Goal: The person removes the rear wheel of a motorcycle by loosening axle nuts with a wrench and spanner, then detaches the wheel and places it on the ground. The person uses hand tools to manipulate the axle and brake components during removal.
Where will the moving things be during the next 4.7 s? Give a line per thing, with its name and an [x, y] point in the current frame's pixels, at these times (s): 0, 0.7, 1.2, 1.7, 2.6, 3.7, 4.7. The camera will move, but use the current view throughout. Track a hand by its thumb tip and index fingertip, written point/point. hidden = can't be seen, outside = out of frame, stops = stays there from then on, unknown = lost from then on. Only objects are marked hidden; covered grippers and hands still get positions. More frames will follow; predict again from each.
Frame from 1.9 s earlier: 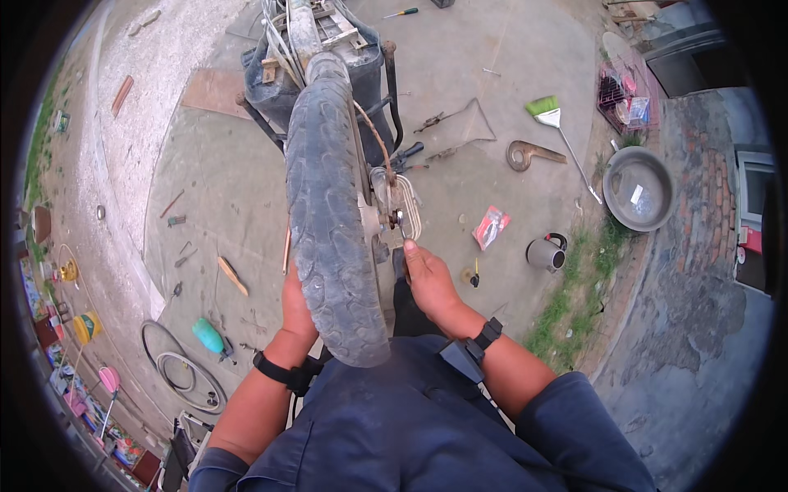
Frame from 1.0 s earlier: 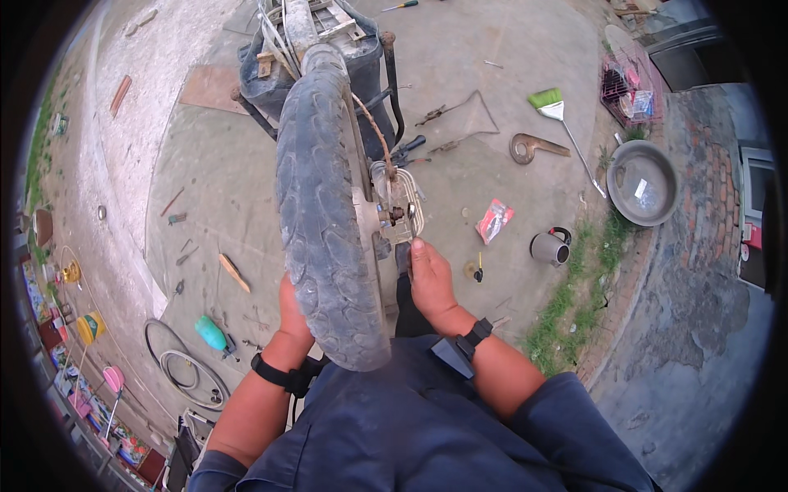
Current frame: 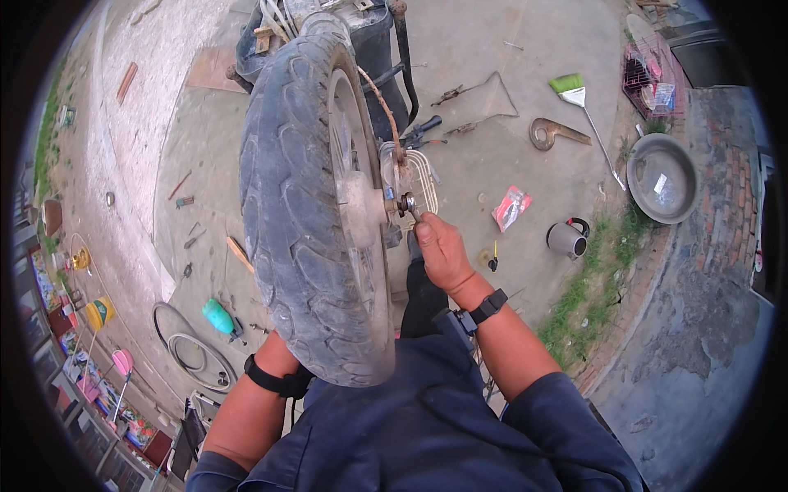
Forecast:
motorcycle wheel with black tire: [318, 209] [333, 204] [339, 205] [348, 203] [322, 204] [294, 216] [326, 207]
left hand: [286, 273]/[307, 256] [301, 248]/[319, 231] [300, 247]/[327, 237] [311, 248]/[324, 252] [305, 259]/[324, 241] [308, 260]/[311, 249] [304, 260]/[324, 248]
right hand: [419, 226]/[423, 237] [416, 224]/[416, 237] [417, 228]/[414, 245] [420, 230]/[411, 253] [423, 230]/[421, 245] [414, 230]/[420, 240] [412, 225]/[412, 242]

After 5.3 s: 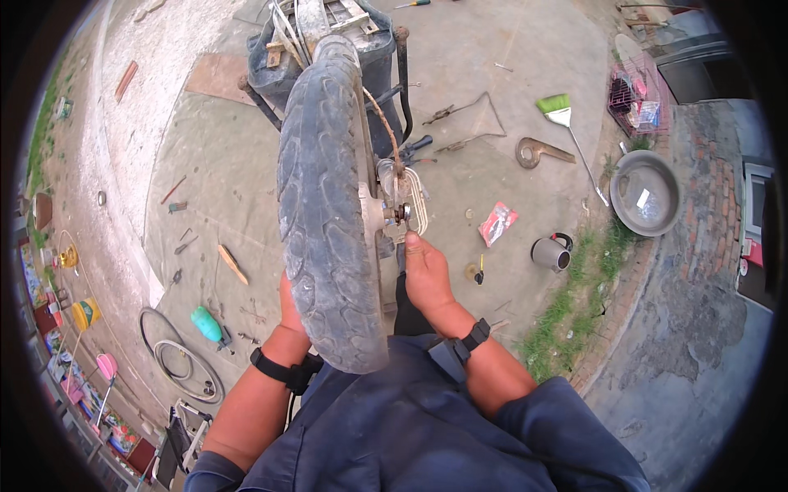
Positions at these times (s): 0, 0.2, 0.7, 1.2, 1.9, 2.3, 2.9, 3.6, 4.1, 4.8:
metal ring spanner: [408, 224] [407, 225] [412, 231] [412, 235] [407, 240] [407, 240] [405, 228] [440, 242] [460, 281] [441, 265]
motorcycle wheel with black tire: [332, 215] [334, 215] [338, 214] [334, 214] [321, 217] [314, 223] [330, 213] [336, 214] [330, 208] [328, 225]
left hand: [317, 264]/[322, 245] [312, 254]/[325, 241] [310, 260]/[323, 246] [305, 273]/[321, 256] [304, 293]/[296, 281] [300, 297]/[293, 289] [290, 276]/[303, 261] [310, 259]/[308, 252] [290, 273]/[307, 260] [326, 268]/[329, 265]
right hand: [409, 236]/[403, 252] [410, 236]/[403, 252] [402, 228]/[412, 243] [404, 232]/[410, 242] [399, 244]/[405, 246] [400, 244]/[404, 246] [396, 223]/[403, 234] [433, 248]/[436, 261] [450, 288]/[448, 296] [433, 271]/[429, 278]

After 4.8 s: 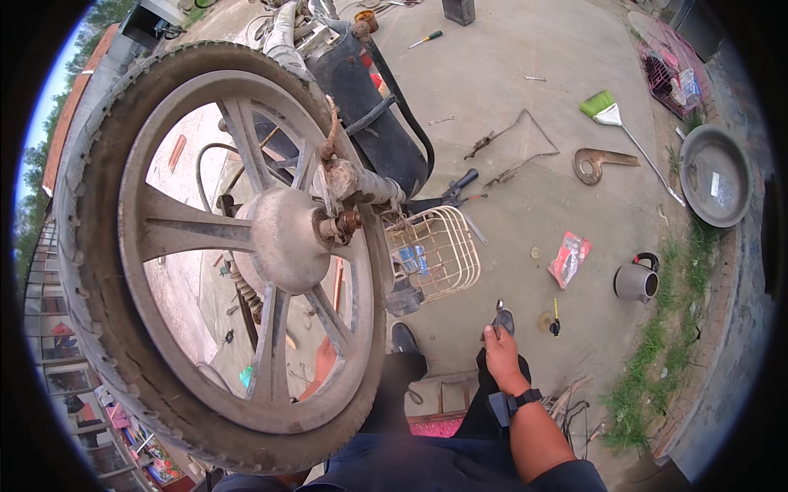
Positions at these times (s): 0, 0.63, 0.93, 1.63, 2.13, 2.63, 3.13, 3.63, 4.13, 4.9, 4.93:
metal ring spanner: [499, 319] [505, 279] [509, 286] [517, 305] [513, 310] [502, 313] stops
motorcycle wheel with black tire: [234, 248] [234, 248] [234, 248] [234, 248] [234, 248] [234, 248] [234, 248] [234, 248] [234, 248] [275, 276] [274, 272]
left hand: [338, 328]/[349, 326] [351, 324]/[358, 328] [338, 341]/[345, 340] [329, 348]/[336, 344] [325, 346]/[333, 343] [322, 349]/[330, 344] [321, 350]/[329, 347] [322, 351]/[330, 346] [323, 350]/[330, 346] [367, 359]/[307, 360] [371, 354]/[315, 355]
right hand: [487, 327]/[485, 337] [495, 285]/[485, 296] [502, 291]/[487, 300] [510, 306]/[503, 307] [522, 307]/[500, 308] [506, 312]/[494, 313] stops

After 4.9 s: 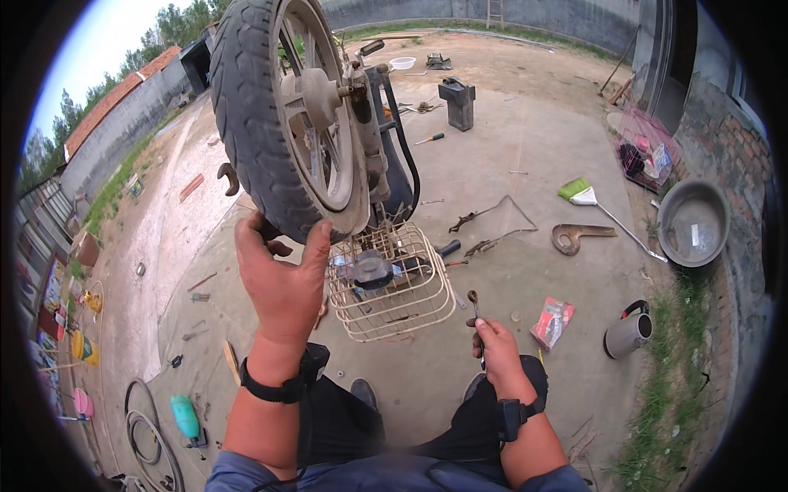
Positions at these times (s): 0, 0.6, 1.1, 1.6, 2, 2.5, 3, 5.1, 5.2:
motorcycle wheel with black tire: [291, 116] [299, 147] stops
left hand: [330, 226]/[275, 212] [315, 320]/[298, 313] [301, 335]/[297, 336] [297, 333]/[296, 335] stops

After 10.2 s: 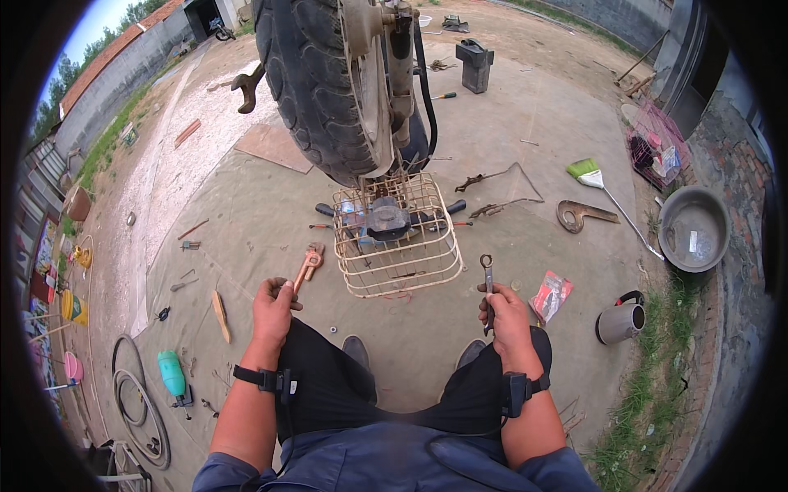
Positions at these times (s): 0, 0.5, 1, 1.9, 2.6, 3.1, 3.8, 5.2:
metal ring spanner: [489, 288] [489, 289] [488, 289] [488, 289] [488, 289] [487, 288] hidden [599, 333]

